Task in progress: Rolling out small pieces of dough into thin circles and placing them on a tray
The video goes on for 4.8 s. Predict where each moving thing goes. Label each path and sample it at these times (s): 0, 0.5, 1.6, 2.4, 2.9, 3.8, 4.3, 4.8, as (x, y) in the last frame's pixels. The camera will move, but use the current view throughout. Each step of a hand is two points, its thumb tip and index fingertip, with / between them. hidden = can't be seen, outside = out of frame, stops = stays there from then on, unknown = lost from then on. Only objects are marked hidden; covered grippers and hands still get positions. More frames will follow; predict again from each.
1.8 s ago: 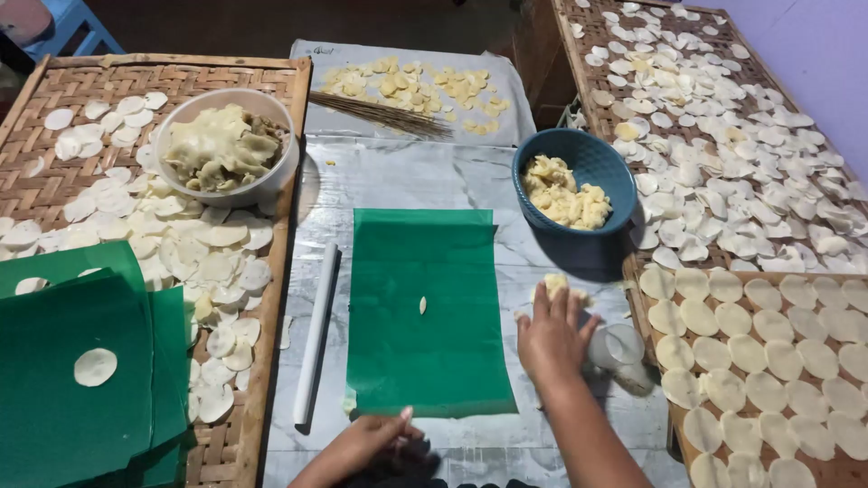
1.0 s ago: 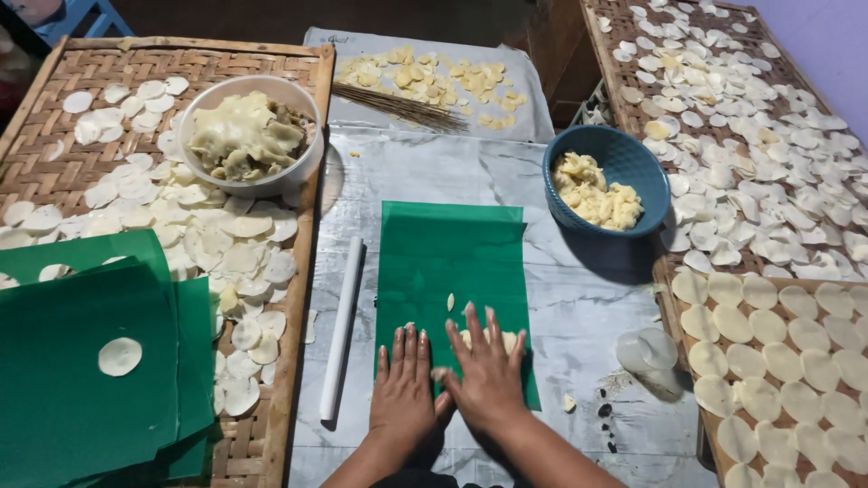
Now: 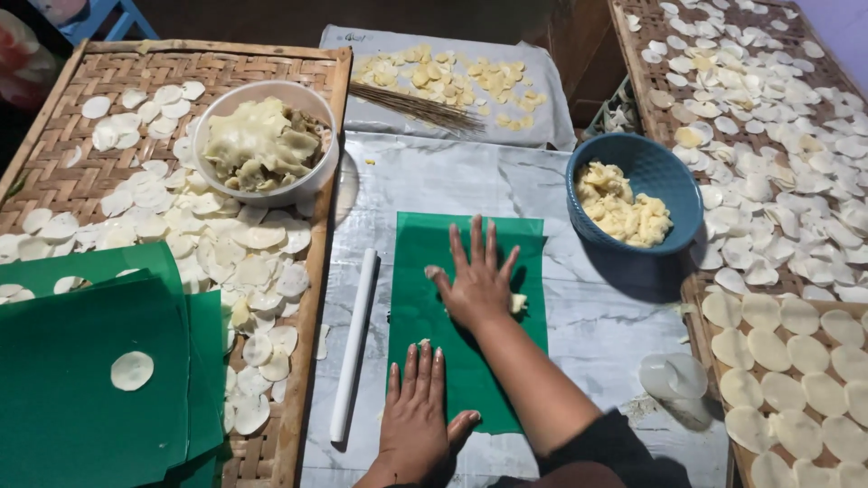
white rolling pin: (354, 344) (354, 344) (354, 344) (354, 344) (354, 344) (465, 333) (478, 332) (487, 341)
piece of pale yellow dough: (491, 301) (497, 314) (498, 340) (498, 338) (499, 342) (495, 344) (496, 340) (501, 350)
left hand: (476, 413)/(435, 353) (477, 412)/(435, 356) (461, 400)/(433, 345) (540, 334)/(530, 286) (502, 298)/(501, 265) (469, 342)/(476, 324) (470, 337)/(461, 300) (458, 346)/(453, 331)
right hand: (429, 270)/(455, 226) (456, 287)/(481, 247) (494, 336)/(526, 298) (562, 353)/(565, 329) (566, 351)/(564, 328) (553, 330)/(547, 323) (519, 350)/(537, 310) (545, 363)/(535, 334)

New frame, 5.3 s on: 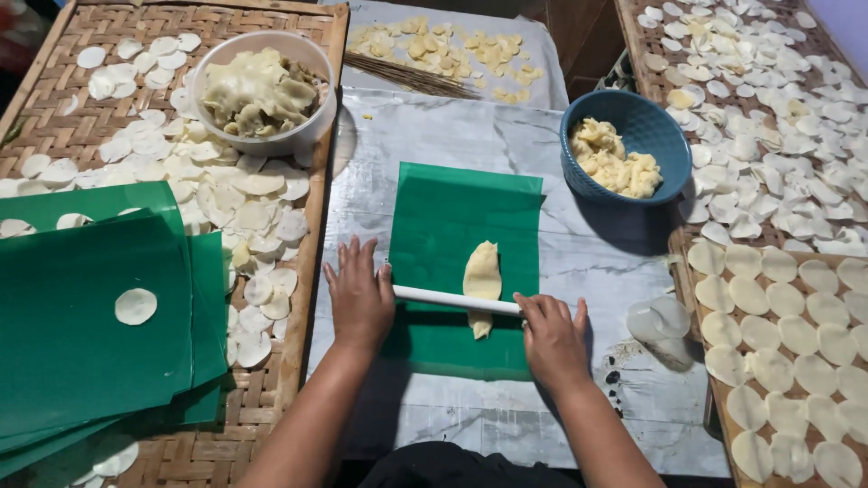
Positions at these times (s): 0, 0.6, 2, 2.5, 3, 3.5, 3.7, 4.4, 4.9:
white rolling pin: (464, 302) (418, 307) (467, 306) (470, 312) (472, 323) (484, 317) (502, 323) (498, 318) (491, 277)
piece of pale yellow dough: (481, 287) (483, 290) (482, 296) (479, 301) (485, 313) (493, 299) (501, 298) (495, 293) (494, 288)
green plastic sheet: (464, 268) (464, 268) (464, 268) (464, 268) (474, 285) (472, 276) (484, 278) (475, 266) (468, 259)
left hand: (388, 268)/(375, 240) (338, 270)/(402, 235) (455, 287)/(448, 256) (457, 283)/(439, 250) (471, 321)/(449, 256) (490, 389)/(458, 301) (475, 344)/(462, 302) (459, 318)/(450, 270) (458, 288)/(452, 247)
right hand: (529, 328)/(515, 297) (464, 361)/(469, 355) (501, 305)/(519, 274) (502, 301)/(525, 270) (511, 302)/(530, 271) (540, 325)/(531, 311) (559, 332)/(542, 313) (529, 336)/(527, 305) (542, 301)/(525, 276)

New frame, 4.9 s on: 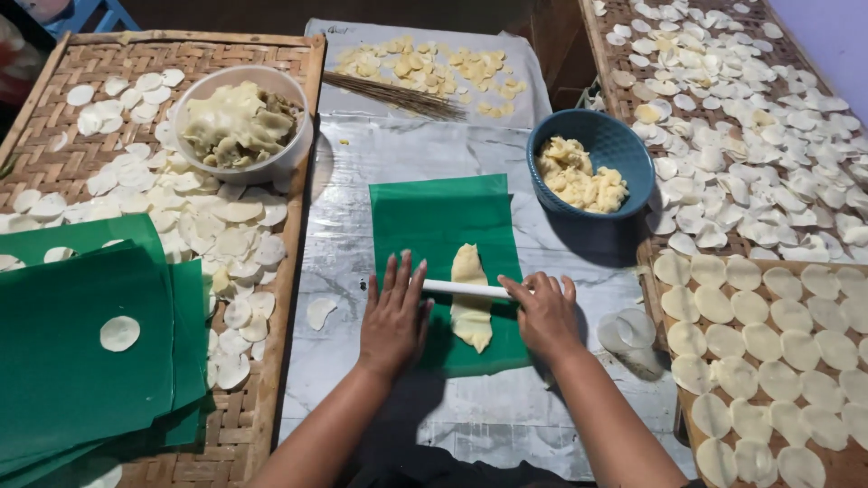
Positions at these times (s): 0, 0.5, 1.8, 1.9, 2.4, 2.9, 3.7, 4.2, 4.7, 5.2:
white rolling pin: (465, 289) (461, 294) (466, 279) (454, 272) (448, 287) (448, 287) (452, 323) (452, 337) (451, 324) (450, 347)
piece of pale yellow dough: (471, 298) (468, 302) (457, 302) (455, 303) (455, 302) (456, 301) (458, 306) (458, 320) (459, 326) (454, 318)
green plastic sheet: (449, 271) (449, 271) (449, 271) (449, 271) (449, 271) (449, 271) (449, 271) (448, 286) stops
left hand: (433, 300)/(424, 261) (442, 335)/(417, 294) (429, 263)/(417, 239) (429, 250)/(414, 224) (429, 247)/(409, 218) (428, 258)/(410, 226) (426, 297)/(415, 268) (424, 313)/(407, 279) (426, 294)/(408, 263) (418, 365)/(381, 326)
right hand: (520, 309)/(502, 286) (499, 321)/(497, 286) (482, 300)/(495, 261) (474, 278)/(494, 240) (479, 256)/(495, 227) (477, 278)/(496, 241) (482, 310)/(504, 278) (482, 322)/(503, 285) (473, 309)/(503, 277) (445, 341)/(454, 301)

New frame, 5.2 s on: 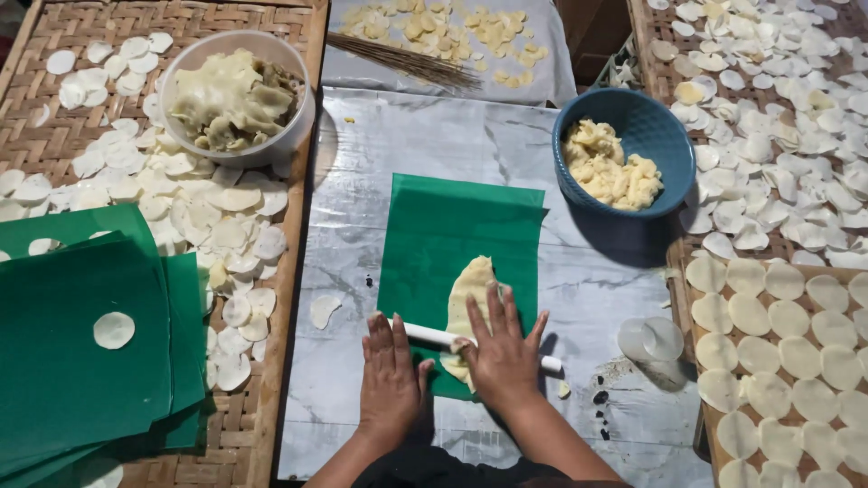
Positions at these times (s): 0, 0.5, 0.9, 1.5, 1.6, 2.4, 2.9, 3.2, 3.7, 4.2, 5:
white rolling pin: (464, 346) (474, 301) (466, 311) (472, 278) (473, 263) (469, 227) (466, 245) (471, 217) (473, 221) (470, 228) (469, 246)
piece of pale yellow dough: (469, 316) (460, 317) (470, 289) (467, 289) (462, 308) (469, 296) (465, 304) (476, 280) stops
left hand: (430, 362)/(393, 322) (431, 391)/(421, 350) (435, 394)/(420, 353) (433, 374)/(444, 343) (433, 374)/(446, 343) (432, 369)/(443, 342) (432, 369)/(443, 340) (434, 368)/(446, 340) (440, 382)/(440, 321) (445, 221)/(434, 190) (441, 202)/(419, 170)
right hand: (459, 338)/(470, 297) (431, 302)/(429, 263) (423, 319)/(423, 276) (432, 278)/(436, 235) (428, 239)/(441, 201) (437, 222)/(433, 188) (434, 259)/(433, 218) (453, 167)/(464, 130) (533, 240)/(522, 220) (489, 244)/(511, 204) (501, 228)/(522, 194)

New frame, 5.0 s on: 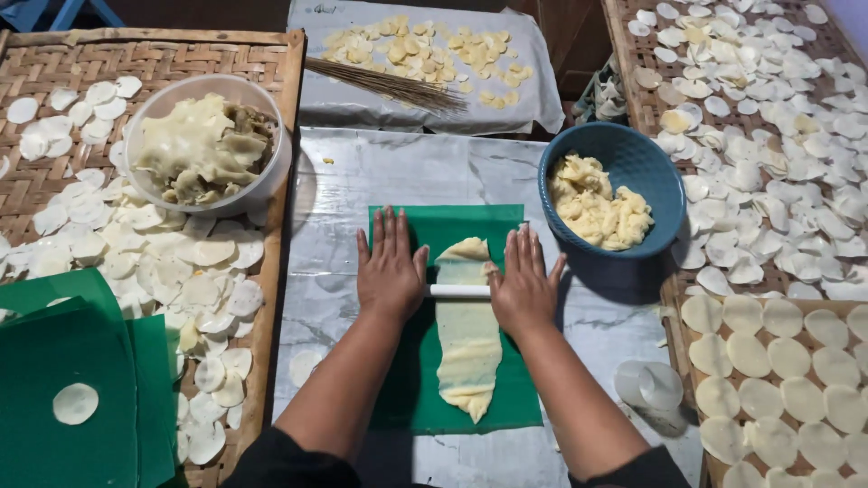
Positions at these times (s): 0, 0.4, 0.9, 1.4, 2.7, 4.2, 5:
white rolling pin: (458, 291) (463, 318) (465, 350) (471, 368) (468, 406) (459, 257) (455, 259)
left hand: (427, 249)/(402, 214) (428, 273)/(404, 233) (429, 298)/(402, 259) (431, 329)/(405, 286) (428, 385)/(406, 345) (415, 266)/(411, 230) (418, 250)/(405, 222)
right hand: (491, 270)/(511, 233) (513, 278)/(531, 243) (516, 306)/(534, 271) (512, 328)/(534, 290) (506, 389)/(527, 346) (485, 269)/(513, 225) (475, 287)/(500, 237)

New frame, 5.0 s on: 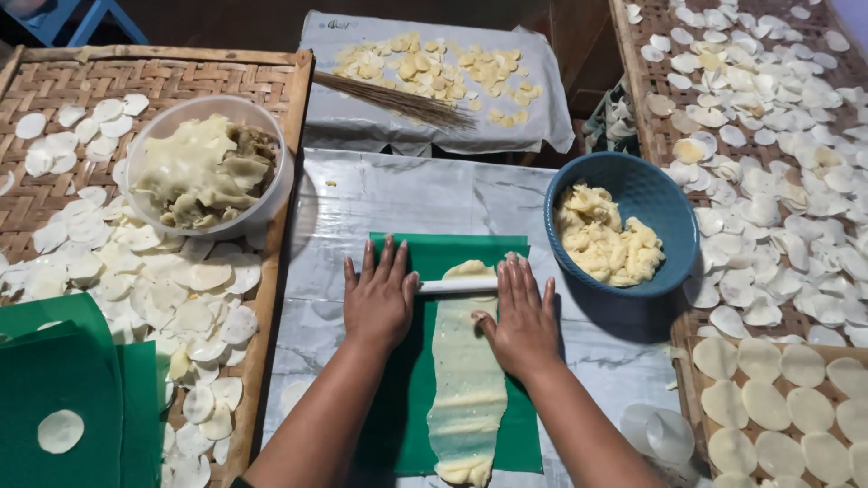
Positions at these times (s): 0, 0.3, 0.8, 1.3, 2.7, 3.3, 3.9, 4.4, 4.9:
white rolling pin: (454, 286) (451, 277) (443, 256) (442, 232) (453, 274) (456, 248) (463, 252) (458, 266) (475, 406)
piece of pale yellow dough: (468, 373) (466, 374) (468, 360) (474, 347) (473, 349) (468, 358) (477, 346) stops
left hand: (416, 277)/(405, 246) (416, 247)/(392, 210) (429, 228)/(411, 201) (436, 216)/(417, 193) (433, 354)/(402, 315) (430, 357)/(400, 318) (428, 349)/(401, 307) (416, 349)/(406, 319) (421, 351)/(409, 319)
right hand: (474, 316)/(501, 265) (471, 285)/(501, 241) (465, 259)/(493, 225) (469, 233)/(491, 205) (447, 268)/(475, 228) (438, 261)/(472, 219) (513, 241)/(506, 226) (513, 286)/(509, 268) (540, 404)/(529, 383)

